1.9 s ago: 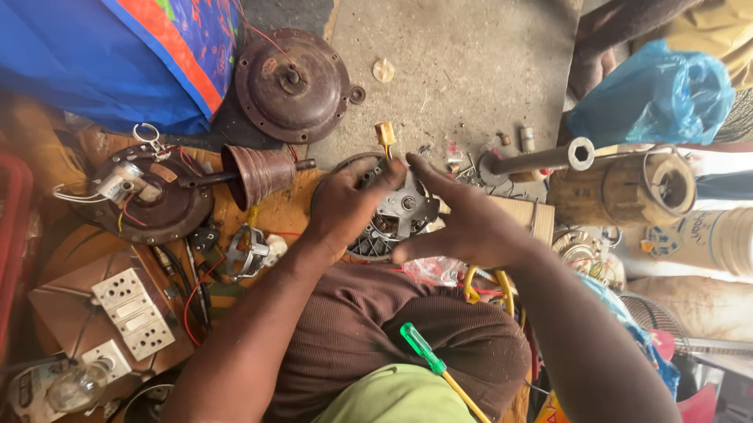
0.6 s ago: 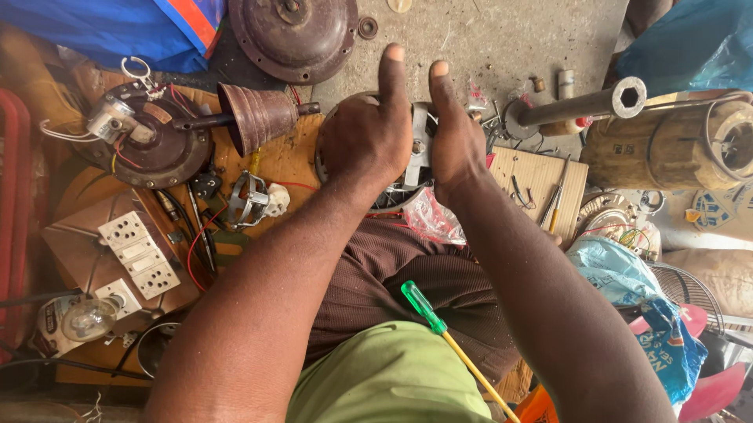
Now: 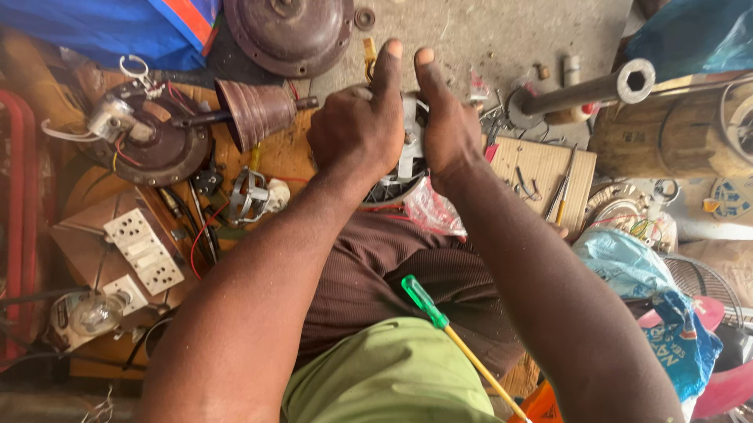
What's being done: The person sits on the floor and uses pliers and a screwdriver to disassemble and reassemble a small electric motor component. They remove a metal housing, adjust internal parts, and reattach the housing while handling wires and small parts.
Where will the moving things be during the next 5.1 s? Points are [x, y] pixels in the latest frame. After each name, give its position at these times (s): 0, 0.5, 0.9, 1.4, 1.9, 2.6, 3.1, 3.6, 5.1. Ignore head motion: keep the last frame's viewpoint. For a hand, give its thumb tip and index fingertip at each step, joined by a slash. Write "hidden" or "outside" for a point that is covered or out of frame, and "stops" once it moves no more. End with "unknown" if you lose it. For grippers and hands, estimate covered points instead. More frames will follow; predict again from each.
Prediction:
silver cross-shaped motor end housing: [409, 137] [409, 138] [408, 136] [417, 143] [420, 143] [415, 72] [477, 83] hidden hidden
left hand: [394, 50]/[381, 111] [394, 50]/[380, 107] [387, 197]/[364, 89] [412, 173]/[388, 99] [414, 166]/[387, 93] [420, 173]/[388, 97] [396, 192]/[378, 99] [385, 188]/[367, 98] [410, 190]/[372, 92]
right hand: [429, 59]/[409, 97] [432, 56]/[417, 67] [400, 203]/[417, 77] [397, 182]/[408, 83] [397, 182]/[424, 78] [432, 70]/[449, 53] [468, 46]/[489, 56] [453, 126]/[470, 99] [437, 187]/[401, 109]

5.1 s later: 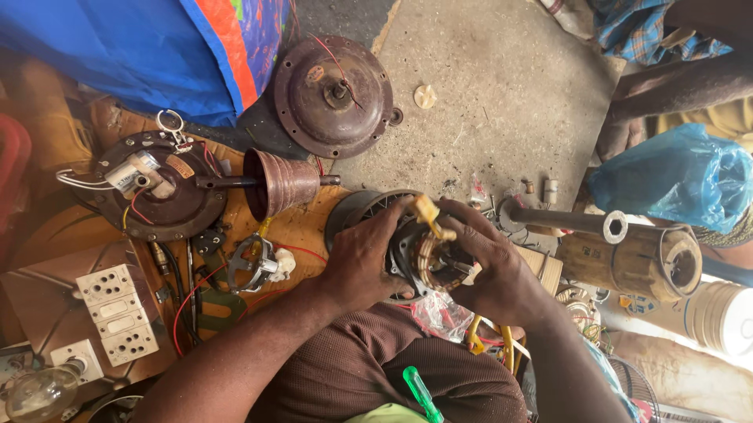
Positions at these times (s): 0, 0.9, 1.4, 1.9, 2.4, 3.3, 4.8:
small electric motor with copper windings and wire connector: [433, 253] [437, 257] [440, 257] [438, 256] [436, 256] [408, 248] [424, 233]
silver cross-shaped motor end housing: hidden hidden hidden hidden hidden [437, 222] [453, 217]
left hand: [417, 284]/[403, 196] [419, 284]/[409, 194] [422, 277]/[410, 195] [413, 271]/[403, 193] [407, 265]/[399, 192] [383, 278]/[394, 198] [437, 222]/[438, 208]
right hand: [448, 291]/[431, 220] [415, 291]/[447, 215] [428, 291]/[445, 217] [436, 295]/[437, 217] [442, 293]/[432, 217] [449, 234]/[461, 222] [475, 246]/[479, 213]

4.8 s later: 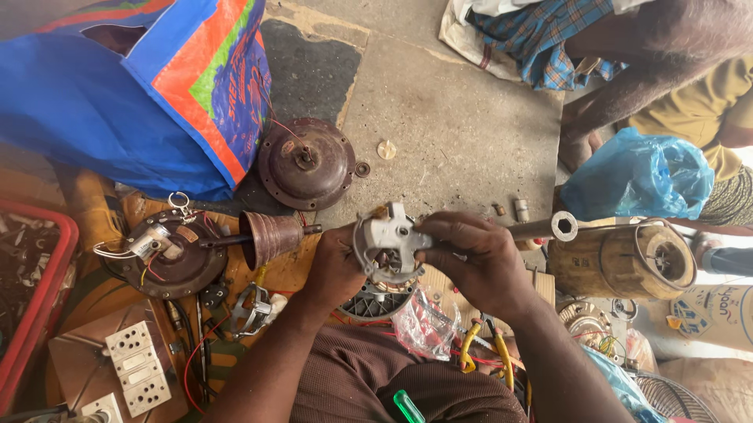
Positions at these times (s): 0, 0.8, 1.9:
small electric motor with copper windings and wire connector: [386, 258] [389, 275] [404, 263]
silver cross-shaped motor end housing: [394, 236] [400, 277] [417, 268]
left hand: [393, 247]/[396, 236] [348, 259]/[354, 243] [379, 274]/[379, 253]
right hand: [422, 259]/[419, 230] [428, 294]/[420, 269] [443, 287]/[438, 264]

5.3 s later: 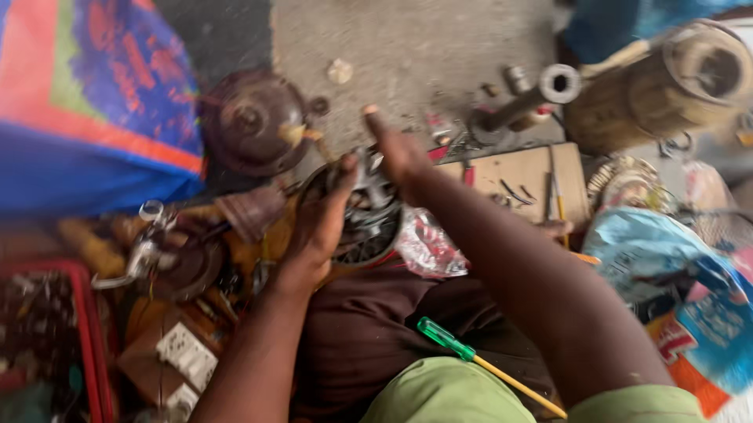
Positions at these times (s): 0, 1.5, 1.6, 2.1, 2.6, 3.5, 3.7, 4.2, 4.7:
small electric motor with copper windings and wire connector: [368, 194] [375, 199] [375, 198] [367, 205] [371, 197] [360, 182] [359, 186] [367, 179] [368, 177]
silver cross-shaped motor end housing: [371, 176] [383, 177] [381, 177] [373, 182] [373, 176] [351, 143] [352, 147] [359, 142] [362, 139]
yellow-handled pliers: [506, 231] [506, 231] [506, 231] [506, 231] [528, 213] [459, 238] [449, 225] [433, 261] [453, 240]
left hand: [346, 161]/[347, 165] [362, 170]/[373, 173] [362, 171]/[369, 174] [353, 173]/[367, 173] [354, 174]/[358, 163] [312, 138]/[358, 134] [313, 140]/[359, 136] [324, 137]/[356, 136] [329, 139]/[355, 134]
right hand: [367, 110]/[378, 138] [392, 116]/[364, 147] [388, 117]/[361, 145] [496, 208]/[511, 213] [520, 208]/[522, 200] [477, 277]/[466, 188] [474, 273]/[466, 210] [459, 273]/[458, 196] [457, 262]/[462, 191]

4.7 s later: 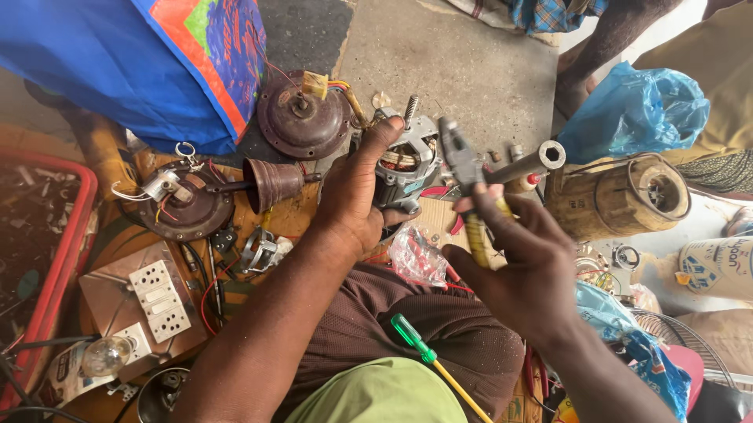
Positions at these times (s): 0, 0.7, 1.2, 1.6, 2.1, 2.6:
small electric motor with copper windings and wire connector: [402, 168] [402, 172] [394, 185] [399, 191] [392, 198] [391, 211]
silver cross-shaped motor end housing: [408, 137] [407, 139] [401, 155] [406, 162] [399, 173] [393, 182]
yellow-handled pliers: [475, 197] [483, 191] [494, 191] [508, 173] [475, 200] [470, 196]
left hand: [391, 124]/[399, 137] [391, 133]/[395, 141] [386, 150]/[395, 156] [392, 154]/[400, 161] [378, 164]/[391, 168] [369, 167]/[399, 177]
right hand: [451, 256]/[474, 193] [450, 256]/[464, 190] [490, 258]/[499, 186] [490, 235]/[491, 175] [485, 252]/[478, 202] [488, 229]/[495, 143]

